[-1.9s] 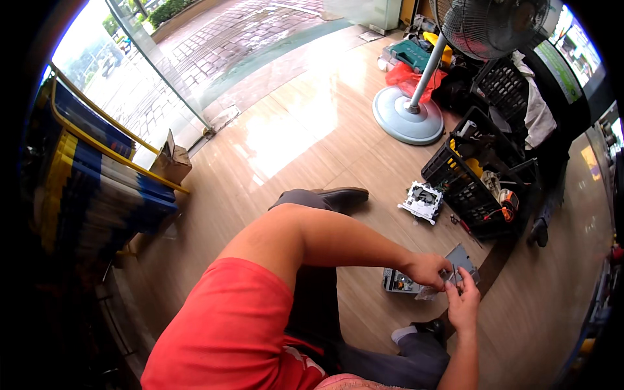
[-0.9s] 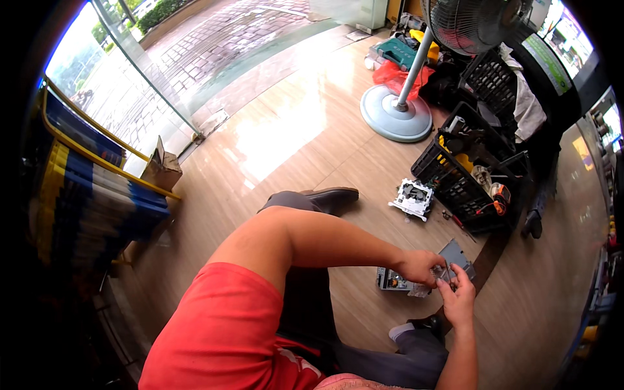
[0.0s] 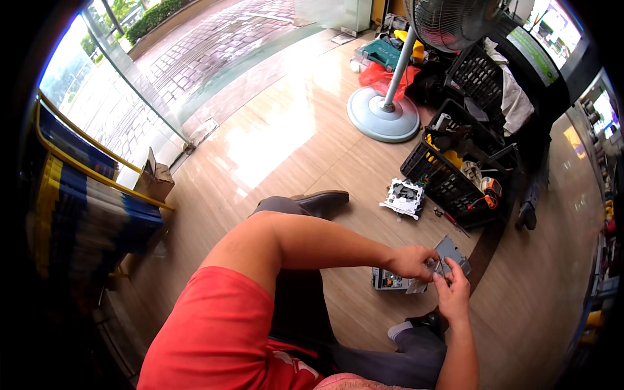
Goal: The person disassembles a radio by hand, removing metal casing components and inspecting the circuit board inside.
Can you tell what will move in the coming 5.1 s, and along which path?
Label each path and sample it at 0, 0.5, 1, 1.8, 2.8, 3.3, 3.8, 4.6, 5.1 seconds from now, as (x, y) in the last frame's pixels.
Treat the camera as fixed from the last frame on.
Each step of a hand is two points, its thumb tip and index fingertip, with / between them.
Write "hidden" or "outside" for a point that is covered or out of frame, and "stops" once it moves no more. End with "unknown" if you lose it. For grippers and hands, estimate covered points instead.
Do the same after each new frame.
small perforated silver metal plate: (428, 277) (428, 278) (429, 277) (429, 271) (432, 266) (433, 266) (430, 269) (430, 268) (435, 265)
left hand: (428, 279)/(435, 258) (428, 282)/(434, 261) (430, 279)/(435, 259) (434, 264)/(431, 245) (438, 262)/(430, 246) (437, 266)/(432, 251) (438, 262)/(430, 251) stops
right hand: (436, 275)/(446, 259) (436, 276)/(445, 260) (436, 276)/(445, 260) (435, 277)/(442, 264) (438, 276)/(442, 276) (440, 274)/(443, 275) (433, 278)/(438, 278) (435, 277)/(441, 276) (445, 274)/(448, 274)

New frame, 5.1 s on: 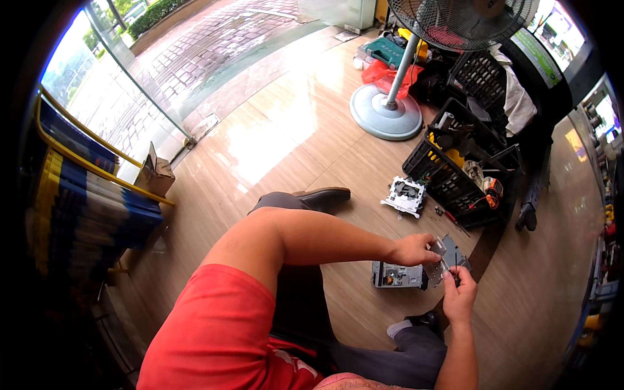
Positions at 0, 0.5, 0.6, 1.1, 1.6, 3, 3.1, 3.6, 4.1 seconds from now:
left hand: (439, 259)/(432, 247) (437, 261)/(428, 251) (435, 262)/(427, 253) (439, 257)/(429, 254) (437, 258)/(428, 249) (432, 267)/(428, 250) (429, 267)/(429, 249) (422, 269)/(429, 248) (422, 269)/(428, 246)
right hand: (446, 273)/(449, 272) (452, 270)/(453, 271) (452, 270)/(453, 271) (442, 274)/(446, 274) (434, 279)/(441, 276) (444, 275)/(448, 274) stops

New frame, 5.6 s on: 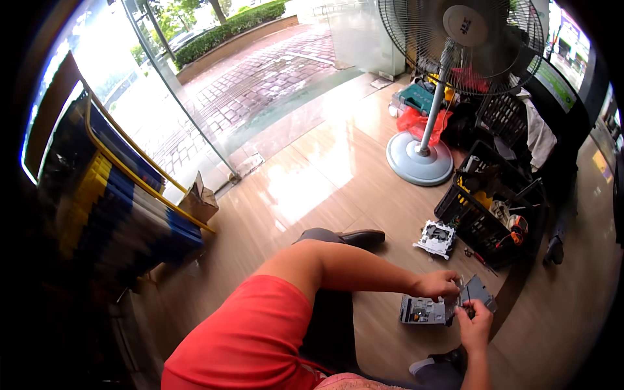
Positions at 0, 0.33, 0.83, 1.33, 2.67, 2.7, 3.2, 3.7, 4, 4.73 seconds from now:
left hand: (457, 292)/(459, 284) (459, 288)/(460, 286) (455, 292)/(458, 288) (464, 281)/(458, 279) (463, 281)/(456, 283) (462, 282)/(456, 283) (454, 299)/(460, 279) (440, 314)/(466, 273) (440, 317)/(465, 277) (435, 312)/(459, 276)
right hand: (459, 309)/(466, 307) (455, 308)/(464, 306) (452, 307)/(461, 303) (471, 301)/(471, 295) (451, 312)/(474, 286) (451, 312)/(475, 287) (454, 313)/(478, 291) (448, 316)/(472, 291) stops

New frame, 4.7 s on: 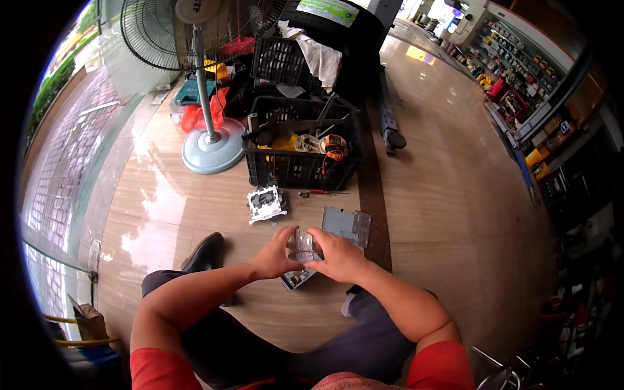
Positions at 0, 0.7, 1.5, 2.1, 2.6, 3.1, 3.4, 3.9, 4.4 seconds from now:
right hand: (308, 264)/(310, 231) (315, 266)/(318, 237) (315, 270)/(317, 241) (316, 271)/(317, 244) (315, 270)/(321, 248) unknown

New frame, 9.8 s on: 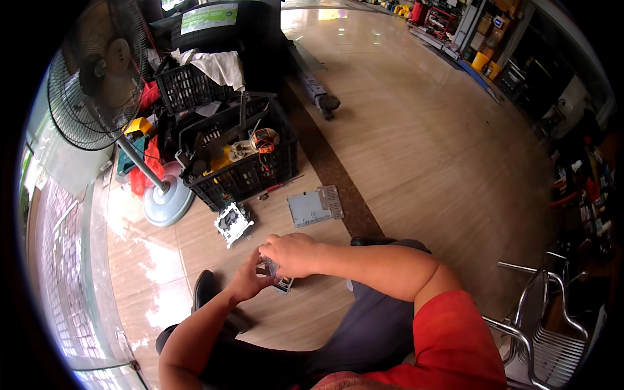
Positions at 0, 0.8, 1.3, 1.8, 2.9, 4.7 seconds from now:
left hand: (278, 281)/(268, 251) (277, 277)/(258, 245) (278, 279)/(260, 245) (277, 278)/(260, 247) (257, 254)/(259, 253) (257, 253)/(261, 252)
right hand: (281, 271)/(269, 254) (286, 269)/(274, 249) (289, 268)/(279, 248) (290, 270)/(280, 249) (280, 277)/(256, 256) (283, 273)/(261, 248)

